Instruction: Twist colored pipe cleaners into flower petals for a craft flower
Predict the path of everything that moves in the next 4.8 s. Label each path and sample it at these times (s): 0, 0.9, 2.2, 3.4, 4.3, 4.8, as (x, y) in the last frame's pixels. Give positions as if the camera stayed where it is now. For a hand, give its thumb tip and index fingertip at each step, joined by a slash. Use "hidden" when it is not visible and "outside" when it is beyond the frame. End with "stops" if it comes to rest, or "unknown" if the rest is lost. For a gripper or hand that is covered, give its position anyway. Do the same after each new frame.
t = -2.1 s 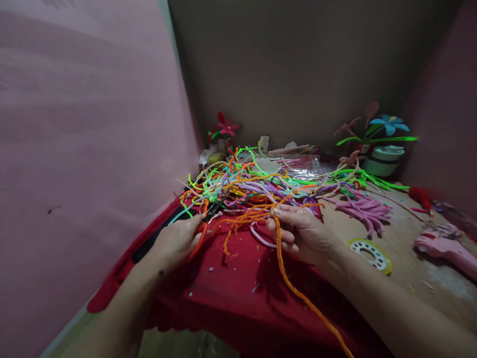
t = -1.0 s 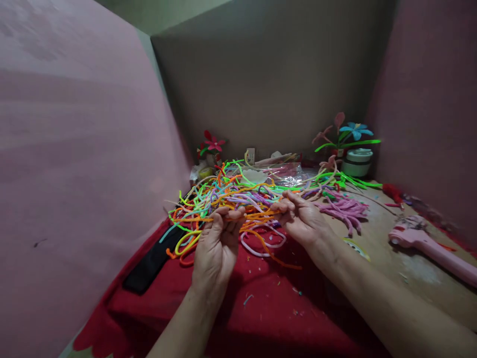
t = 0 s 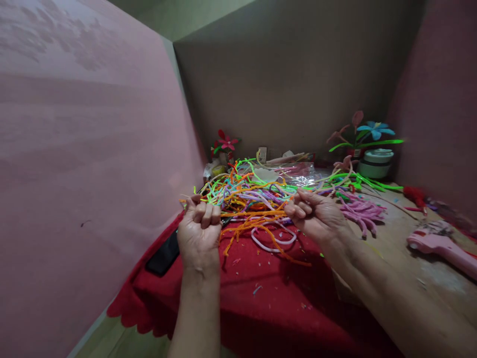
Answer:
orange pipe cleaner: (250, 214) (245, 223) (295, 228) (274, 201) (281, 206) (276, 204)
left hand: (192, 201)/(197, 200) (153, 215)/(150, 217) (290, 242)/(290, 259) (270, 201)/(266, 202) (278, 198)/(278, 205) (280, 201)/(284, 204)

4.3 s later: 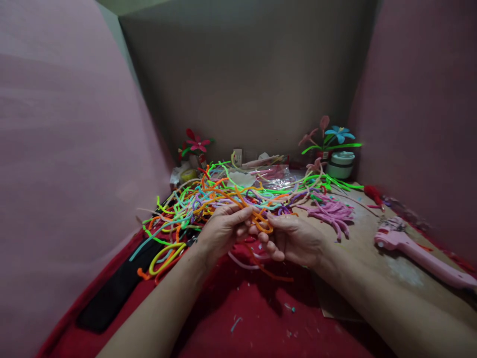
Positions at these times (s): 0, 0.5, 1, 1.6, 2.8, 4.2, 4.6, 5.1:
orange pipe cleaner: (259, 219) (254, 217) (250, 212) (251, 212) (251, 219) (255, 221) (253, 229) (264, 247)
left hand: (255, 210)/(255, 218) (258, 214)/(262, 217) (257, 210)/(251, 224) (259, 216)/(255, 226) (257, 213)/(249, 219) (259, 227)/(262, 229) (254, 225)/(266, 227) (252, 237)/(256, 241)
right hand: (265, 221)/(259, 230) (261, 228)/(261, 230) (257, 230)/(260, 234) (258, 227)/(260, 235) (258, 230)/(258, 241) (260, 231)/(259, 236) (261, 232)/(261, 238) (264, 240)/(268, 246)

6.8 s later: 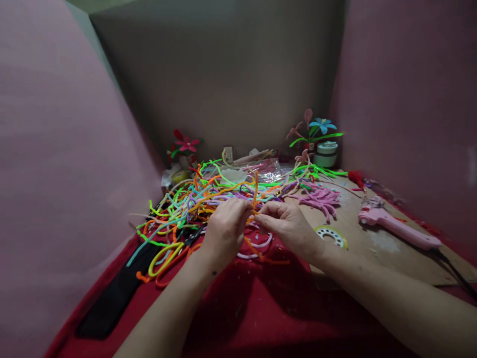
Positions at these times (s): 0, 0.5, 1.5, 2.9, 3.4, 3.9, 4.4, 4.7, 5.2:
orange pipe cleaner: (253, 207) (252, 213) (254, 219) (256, 224) (257, 236) (262, 212) (275, 205) (268, 213) (258, 209)
left hand: (251, 211)/(253, 216) (248, 215)/(251, 219) (253, 212)/(252, 218) (251, 216)/(251, 221) (253, 218)/(251, 225) (259, 218)/(255, 227) (268, 240)/(266, 242) (265, 230)/(276, 230) (253, 219)/(257, 221)
right hand: (256, 217)/(263, 227) (261, 214)/(255, 215) (252, 228)/(253, 235) (253, 233)/(257, 237) (251, 229)/(252, 238) (257, 214)/(256, 216) (270, 198)/(275, 200) (263, 211)/(265, 209) (259, 217)/(263, 220)

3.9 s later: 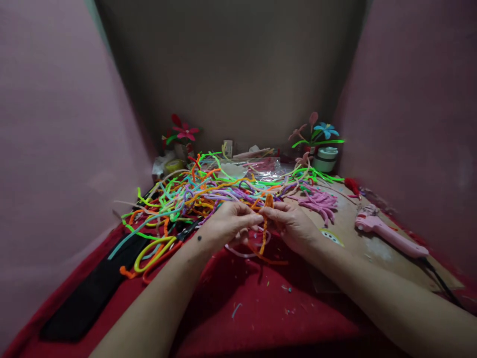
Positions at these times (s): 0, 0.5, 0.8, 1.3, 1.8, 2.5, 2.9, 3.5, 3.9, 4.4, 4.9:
orange pipe cleaner: (267, 211) (280, 205) (272, 213) (263, 208) (260, 210) (265, 205) (260, 206) (262, 206) (266, 208) (271, 207) (265, 212)
left hand: (264, 217)/(258, 226) (271, 240)/(269, 242) (269, 229)/(279, 230) (258, 217)/(262, 220) (252, 222)/(254, 226) (262, 221)/(265, 221) (270, 215)/(256, 204) (272, 224)/(260, 199) (271, 236)/(267, 213) (274, 230)/(266, 215) (271, 222)/(268, 227)
right hand: (262, 212)/(260, 215) (275, 197)/(279, 199) (268, 209)/(269, 208) (263, 216)/(267, 219) (262, 220)/(263, 227) (262, 214)/(265, 222) (260, 217)/(262, 225) (264, 213)/(267, 216) (264, 211)/(266, 216) (267, 207)/(274, 214) (267, 206)/(269, 216)

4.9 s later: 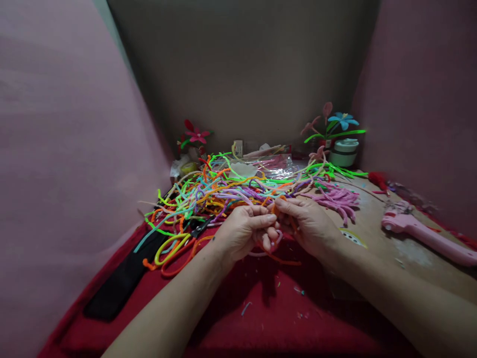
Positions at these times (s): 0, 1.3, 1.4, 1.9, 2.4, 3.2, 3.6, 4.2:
orange pipe cleaner: (272, 209) (274, 198) (274, 198) (276, 203) (278, 203) (278, 205) (276, 205) (277, 200)
left hand: (279, 219)/(276, 224) (276, 212)/(267, 215) (275, 212)/(268, 215) (279, 216)/(271, 216) (283, 215)/(275, 215) (280, 217)/(275, 225) (274, 219)/(276, 225) (280, 219)/(280, 215)
right hand: (274, 202)/(277, 213) (284, 196)/(288, 201) (283, 196)/(289, 200) (285, 209)/(293, 214) (281, 215)/(282, 220) (276, 218)/(276, 212) (280, 220)/(280, 211) (282, 206)/(281, 209)

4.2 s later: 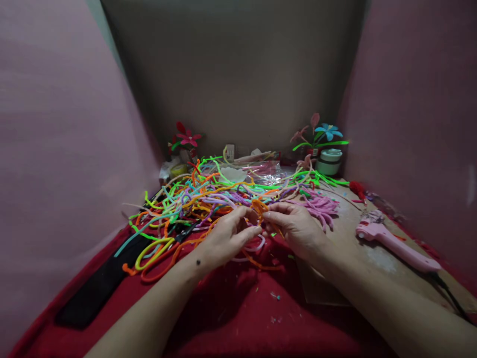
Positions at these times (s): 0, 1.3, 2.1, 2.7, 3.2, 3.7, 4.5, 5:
orange pipe cleaner: (259, 209) (254, 227) (256, 220) (259, 217) (255, 216) (259, 219) (259, 216) (259, 220)
left hand: (260, 227)/(261, 223) (251, 218)/(252, 224) (259, 235)/(253, 241) (266, 233)/(262, 240) (259, 227)/(257, 234) (255, 230)/(253, 242) (263, 230)/(259, 236) (262, 235)/(258, 243)
right hand: (262, 214)/(263, 217) (254, 231)/(259, 228) (256, 225)/(258, 228) (259, 218)/(263, 221) (259, 221)/(261, 226) (260, 226)/(262, 229) (259, 221)/(262, 224) (258, 221)/(261, 228)

